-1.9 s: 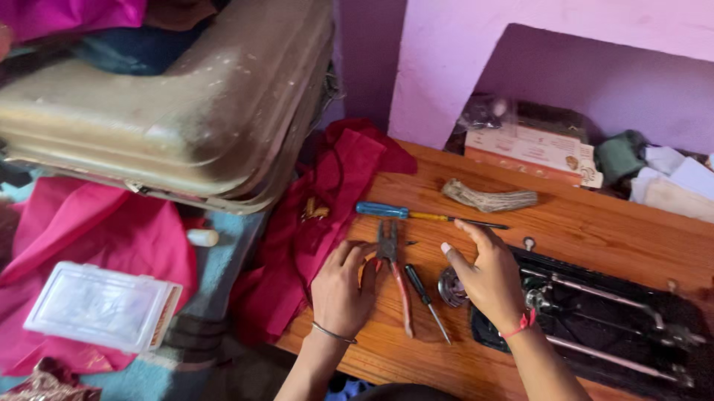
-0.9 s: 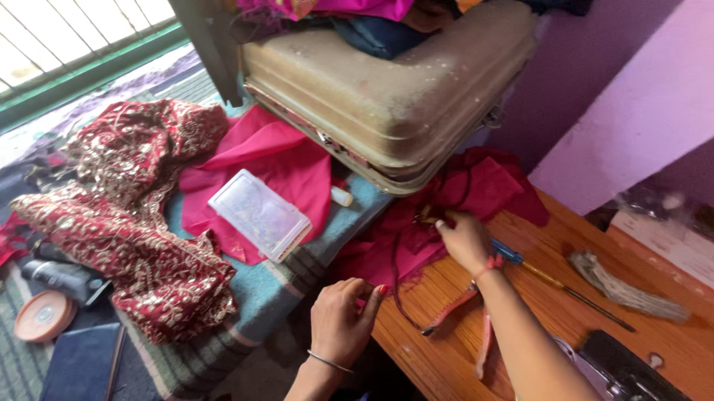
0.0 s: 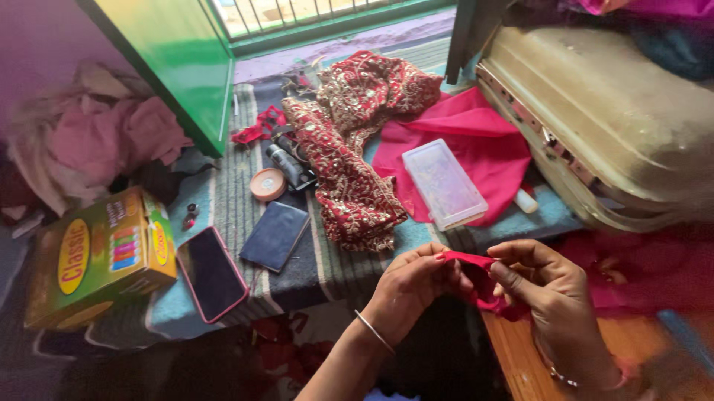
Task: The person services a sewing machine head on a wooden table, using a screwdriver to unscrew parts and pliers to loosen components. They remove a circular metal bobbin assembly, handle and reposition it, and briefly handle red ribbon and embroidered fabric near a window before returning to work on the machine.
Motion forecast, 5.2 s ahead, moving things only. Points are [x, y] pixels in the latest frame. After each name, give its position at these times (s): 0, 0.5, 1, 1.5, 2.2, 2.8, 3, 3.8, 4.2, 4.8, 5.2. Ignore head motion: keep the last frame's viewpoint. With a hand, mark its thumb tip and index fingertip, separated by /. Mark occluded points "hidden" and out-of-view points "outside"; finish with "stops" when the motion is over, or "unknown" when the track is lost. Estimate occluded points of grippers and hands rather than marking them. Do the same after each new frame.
long flat red ribbon: [473, 262] [450, 261] [433, 245] [369, 216] [299, 198] [299, 198] [299, 198] [299, 198] [299, 198] hidden hidden
thin crumpled red fabric strip: [260, 126] [260, 126] [260, 126] [260, 126] [266, 119] [280, 112] [284, 122] [449, 160] [573, 260] outside outside
left hand: [437, 255]/[448, 265] [394, 265]/[395, 286] [333, 255]/[334, 275] [257, 238]/[262, 250] [275, 156]/[277, 131] [274, 118]/[281, 115] [288, 128]/[295, 127] [418, 166]/[433, 173] [498, 205]/[503, 202] outside outside
right hand: [501, 269]/[497, 255] [514, 243]/[529, 232] [538, 220]/[561, 220] [481, 187]/[494, 191] [362, 170]/[369, 156] [353, 146]/[367, 126] [344, 145]/[356, 127] [523, 183]/[486, 193] [693, 338]/[647, 336] outside outside

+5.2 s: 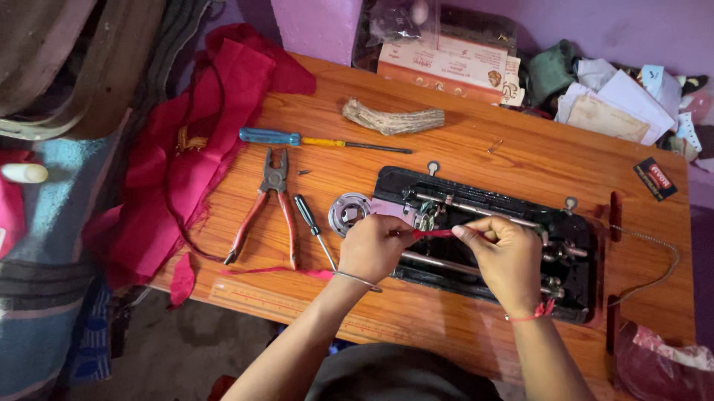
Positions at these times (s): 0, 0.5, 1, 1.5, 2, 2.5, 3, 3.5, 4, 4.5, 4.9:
thin crumpled red fabric strip: [431, 234] [439, 219] [443, 219] [455, 233] [446, 235] [443, 255] [464, 243] [286, 172] [277, 168] stops
small red fabric scrap: hidden hidden hidden hidden hidden hidden hidden [518, 282] [447, 295] [408, 299] [423, 274]
left hand: [414, 234]/[411, 232] [406, 213]/[398, 215] [421, 242]/[418, 246] [436, 244]/[439, 243] [429, 261]/[427, 255] [429, 246]/[429, 247] [423, 272]/[427, 269] [358, 236]/[354, 192] [439, 290]/[446, 298] [416, 272]/[406, 272] [410, 266]/[421, 251]
right hand: [459, 227]/[468, 227] [456, 218]/[468, 221] [448, 212]/[459, 215] [473, 237]/[486, 243] [474, 245]/[484, 272] [449, 287]/[457, 316] [511, 280]/[518, 318] [513, 295]/[522, 294] [458, 299]/[456, 297] [411, 302]/[407, 297] [433, 272]/[430, 265]

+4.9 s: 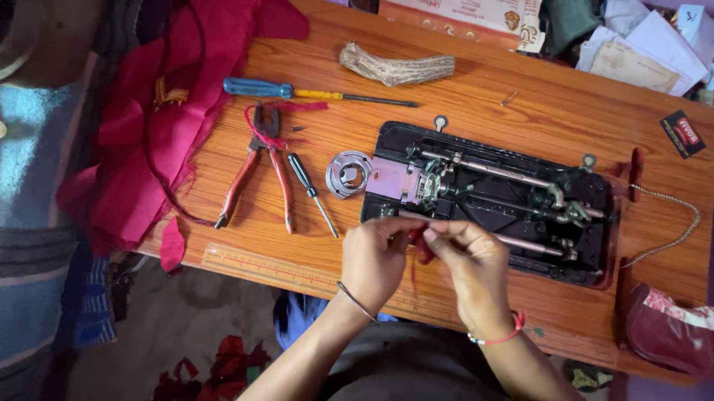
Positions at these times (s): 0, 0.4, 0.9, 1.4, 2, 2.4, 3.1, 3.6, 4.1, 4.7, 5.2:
small red fabric scrap: [422, 241] [415, 218] [419, 224] [417, 208] [415, 191] hidden hidden hidden hidden hidden hidden
left hand: [408, 233]/[420, 217] [405, 212]/[408, 205] [407, 219]/[413, 212] [410, 184]/[415, 183] [408, 188]/[410, 166] [414, 190]/[417, 190] [402, 216]/[395, 214] [405, 200]/[404, 200] [404, 198]/[406, 201] [408, 187]/[407, 190] [410, 197]/[401, 196]
right hand: [432, 239]/[429, 231] [426, 229]/[420, 211] [429, 221]/[429, 216] [460, 197]/[465, 190] [456, 199]/[466, 190] stops

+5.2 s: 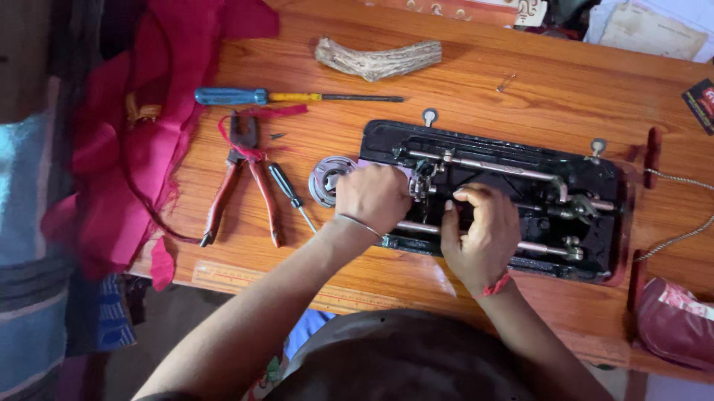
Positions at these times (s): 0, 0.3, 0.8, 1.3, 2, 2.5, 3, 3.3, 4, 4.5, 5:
small red fabric scrap: hidden hidden hidden hidden hidden hidden hidden [377, 204] [380, 182] [425, 187] [431, 189]
left hand: [404, 197]/[395, 197] [403, 195]/[396, 193] [401, 178]/[399, 181] [406, 183]/[403, 189] [411, 202]/[412, 197] [402, 204]/[412, 204] [402, 203]/[414, 203] [389, 190]/[400, 182] [377, 183]/[375, 177] [411, 197]/[417, 187] [405, 218]/[417, 201]

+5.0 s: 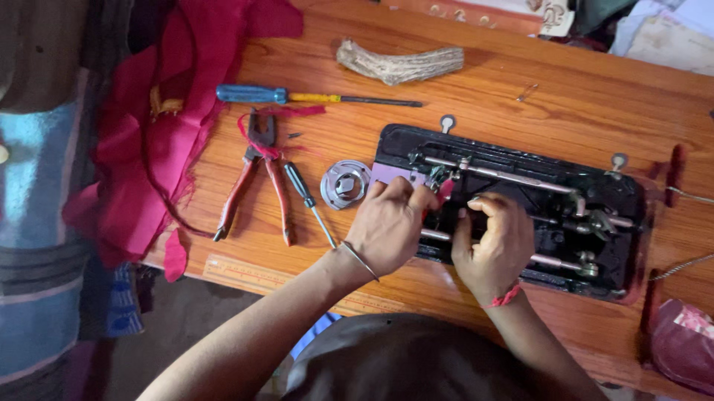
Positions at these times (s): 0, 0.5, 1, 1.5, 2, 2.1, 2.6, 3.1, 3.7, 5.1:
small red fabric scrap: [444, 190] [447, 199] [462, 179] [459, 186] [455, 181] [452, 183] [454, 177] [500, 167] [529, 191] [454, 233]
left hand: [417, 219]/[430, 202] [424, 202]/[430, 196] [455, 200]/[446, 174] [399, 193]/[407, 149] [400, 195]/[407, 151] [401, 198]/[408, 150] [403, 194]/[410, 151] [400, 198]/[406, 154] [396, 196]/[405, 156] [396, 221]/[388, 179]
right hand: [464, 209]/[476, 201] [465, 212]/[476, 201] [466, 205]/[471, 188] [451, 177]/[457, 166] [450, 168]/[459, 167] [450, 172]/[460, 167] [456, 171]/[461, 166] [505, 165]/[508, 155] [539, 183]/[534, 180] [461, 235]/[457, 234]

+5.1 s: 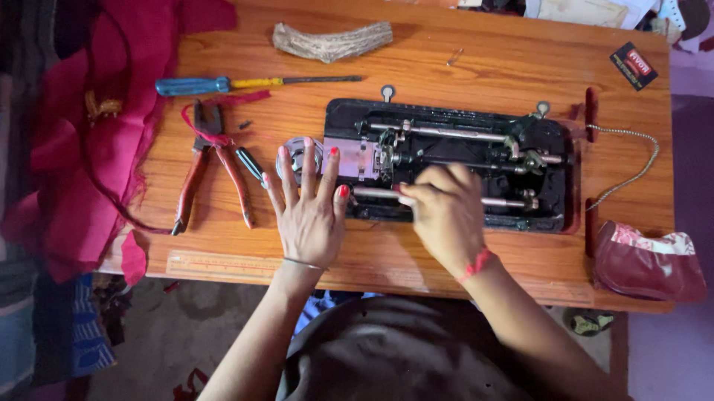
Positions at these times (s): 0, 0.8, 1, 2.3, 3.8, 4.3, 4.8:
small red fabric scrap: [400, 192] [375, 189] [353, 186] hidden [535, 253] [538, 246] [541, 238]
left hand: [345, 189]/[331, 150] [286, 187]/[252, 159] [283, 188]/[258, 159] [330, 193]/[334, 187] [535, 252]/[532, 250] [501, 219]/[490, 170] [497, 216]/[488, 173]
right hand: [408, 192]/[403, 191] [378, 192]/[380, 196] [354, 189]/[357, 194] [385, 272]/[379, 267] [538, 265]/[531, 249] [571, 216]/[567, 191] [561, 221]/[558, 212]

